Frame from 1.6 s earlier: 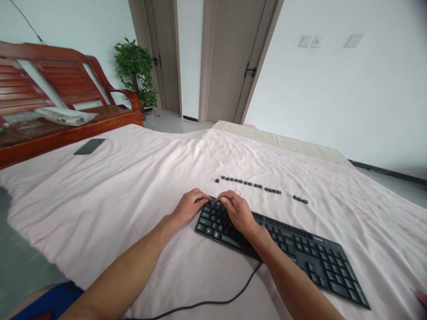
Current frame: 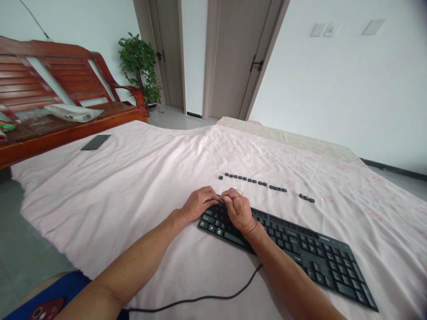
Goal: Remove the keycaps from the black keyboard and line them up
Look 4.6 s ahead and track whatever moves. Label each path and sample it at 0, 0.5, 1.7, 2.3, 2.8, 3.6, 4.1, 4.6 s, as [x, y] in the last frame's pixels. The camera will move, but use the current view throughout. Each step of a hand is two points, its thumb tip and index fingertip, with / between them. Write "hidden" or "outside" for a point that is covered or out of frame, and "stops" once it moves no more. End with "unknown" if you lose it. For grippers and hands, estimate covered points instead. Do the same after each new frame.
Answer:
wire keycap puller: [223, 198] [225, 198] [250, 196] [251, 199] stops
left hand: [218, 201]/[221, 201] [218, 204]/[220, 201] [221, 187]/[224, 182] [225, 180]/[227, 176] [224, 181]/[226, 177] [224, 182]/[225, 171] [212, 180]/[215, 178] [232, 170]/[233, 169]
right hand: [225, 196]/[220, 199] [226, 197]/[220, 201] [256, 192]/[246, 193] [257, 195]/[247, 198] stops

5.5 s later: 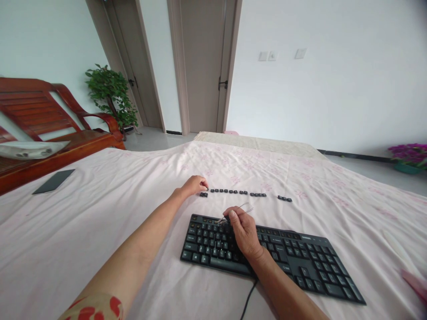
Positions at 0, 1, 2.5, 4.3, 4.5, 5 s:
wire keycap puller: [228, 217] [224, 218] [204, 222] [230, 210] [234, 217] [234, 217]
black keycap: hidden hidden hidden [198, 204] [204, 197] [211, 194]
left hand: [206, 189]/[208, 188] [204, 185]/[204, 187] [200, 226]/[206, 223] [198, 208]/[200, 200] [204, 202]/[209, 193] [209, 197]/[215, 189]
right hand: [232, 212]/[225, 216] [227, 215]/[221, 218] [201, 219]/[198, 223] [235, 206]/[227, 209] [240, 210]/[232, 214] [239, 213]/[231, 216]

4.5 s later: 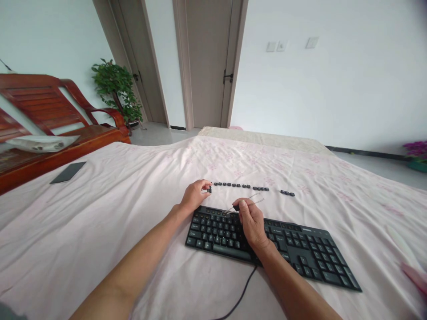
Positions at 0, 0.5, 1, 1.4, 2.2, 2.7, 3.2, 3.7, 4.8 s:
wire keycap puller: [237, 207] [236, 208] [236, 208] [231, 210] hidden hidden [221, 213] [231, 202] [244, 209]
left hand: [208, 193]/[212, 185] [213, 189]/[219, 182] [213, 190]/[219, 182] [211, 198]/[213, 197] [208, 215]/[211, 214] [215, 218]/[213, 217] [215, 220]/[217, 214] [213, 216]/[217, 209] [217, 208]/[218, 209]
right hand: [242, 201]/[234, 205] [241, 203]/[233, 207] [242, 203]/[234, 207] [234, 207]/[227, 211] [211, 210]/[209, 215] [215, 214]/[211, 217] [221, 209]/[216, 213] [236, 199]/[228, 202] [252, 206]/[242, 207]

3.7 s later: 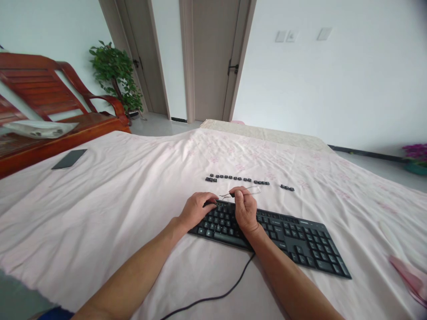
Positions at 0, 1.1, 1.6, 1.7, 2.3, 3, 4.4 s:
wire keycap puller: [234, 194] [245, 201] [226, 221] [224, 222] [218, 222] stops
black keycap: hidden [222, 199] [223, 198] [223, 198] [222, 198] [225, 194] [235, 188]
left hand: [215, 206]/[219, 200] [219, 199]/[220, 201] [218, 189]/[219, 192] [215, 188]/[217, 191] [189, 176]/[192, 177] stops
right hand: [239, 190]/[231, 193] [255, 198]/[244, 198] [228, 216]/[221, 212] [226, 219]/[220, 215] [227, 195]/[216, 198] [238, 190]/[231, 190] [234, 186]/[235, 191]

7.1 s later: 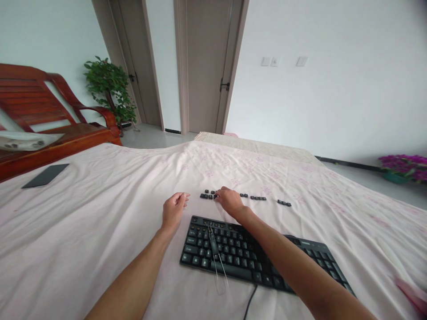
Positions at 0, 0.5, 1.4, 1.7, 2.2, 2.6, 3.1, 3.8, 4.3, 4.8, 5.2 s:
wire keycap puller: [214, 246] [214, 246] [214, 247] [218, 249] [228, 243] [235, 215] [223, 222] hidden hidden hidden [225, 221]
left hand: [186, 194]/[189, 195] [186, 194]/[189, 196] [185, 196]/[188, 196] [184, 197]/[188, 197] [185, 198]/[188, 198] [188, 199]/[191, 199] [211, 219]/[215, 219] [215, 229]/[212, 231] [217, 232]/[214, 231] [220, 233]/[221, 231] [216, 233]/[222, 224]
right hand: [218, 198]/[217, 197] [217, 199]/[216, 197] [223, 253]/[211, 258] [218, 257]/[214, 260] [231, 248]/[218, 244] [235, 217]/[233, 219] [225, 222]/[221, 226] [213, 226]/[209, 231] [216, 226]/[213, 230] [222, 229]/[217, 232] [227, 222]/[221, 223]

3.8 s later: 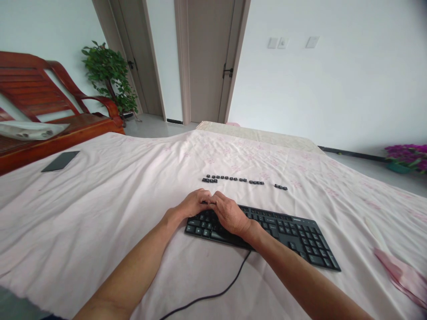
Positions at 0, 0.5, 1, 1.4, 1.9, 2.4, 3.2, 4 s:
wire keycap puller: hidden hidden hidden [224, 201] [239, 194] [243, 195] [242, 202] [231, 206]
black keycap: hidden hidden hidden hidden hidden [217, 195] [221, 181] [222, 180]
left hand: [215, 206]/[212, 208] [217, 209]/[215, 208] [220, 209]/[221, 208] [216, 209]/[221, 202] [219, 206]/[222, 207] [216, 198]/[220, 191] [219, 183]/[224, 177] [219, 200]/[222, 201]
right hand: [213, 203]/[210, 207] [216, 203]/[214, 207] [221, 205]/[217, 207] [226, 199]/[220, 201] [246, 191]/[238, 192] [252, 191]/[244, 193] [252, 196]/[244, 198] [238, 202]/[232, 204]

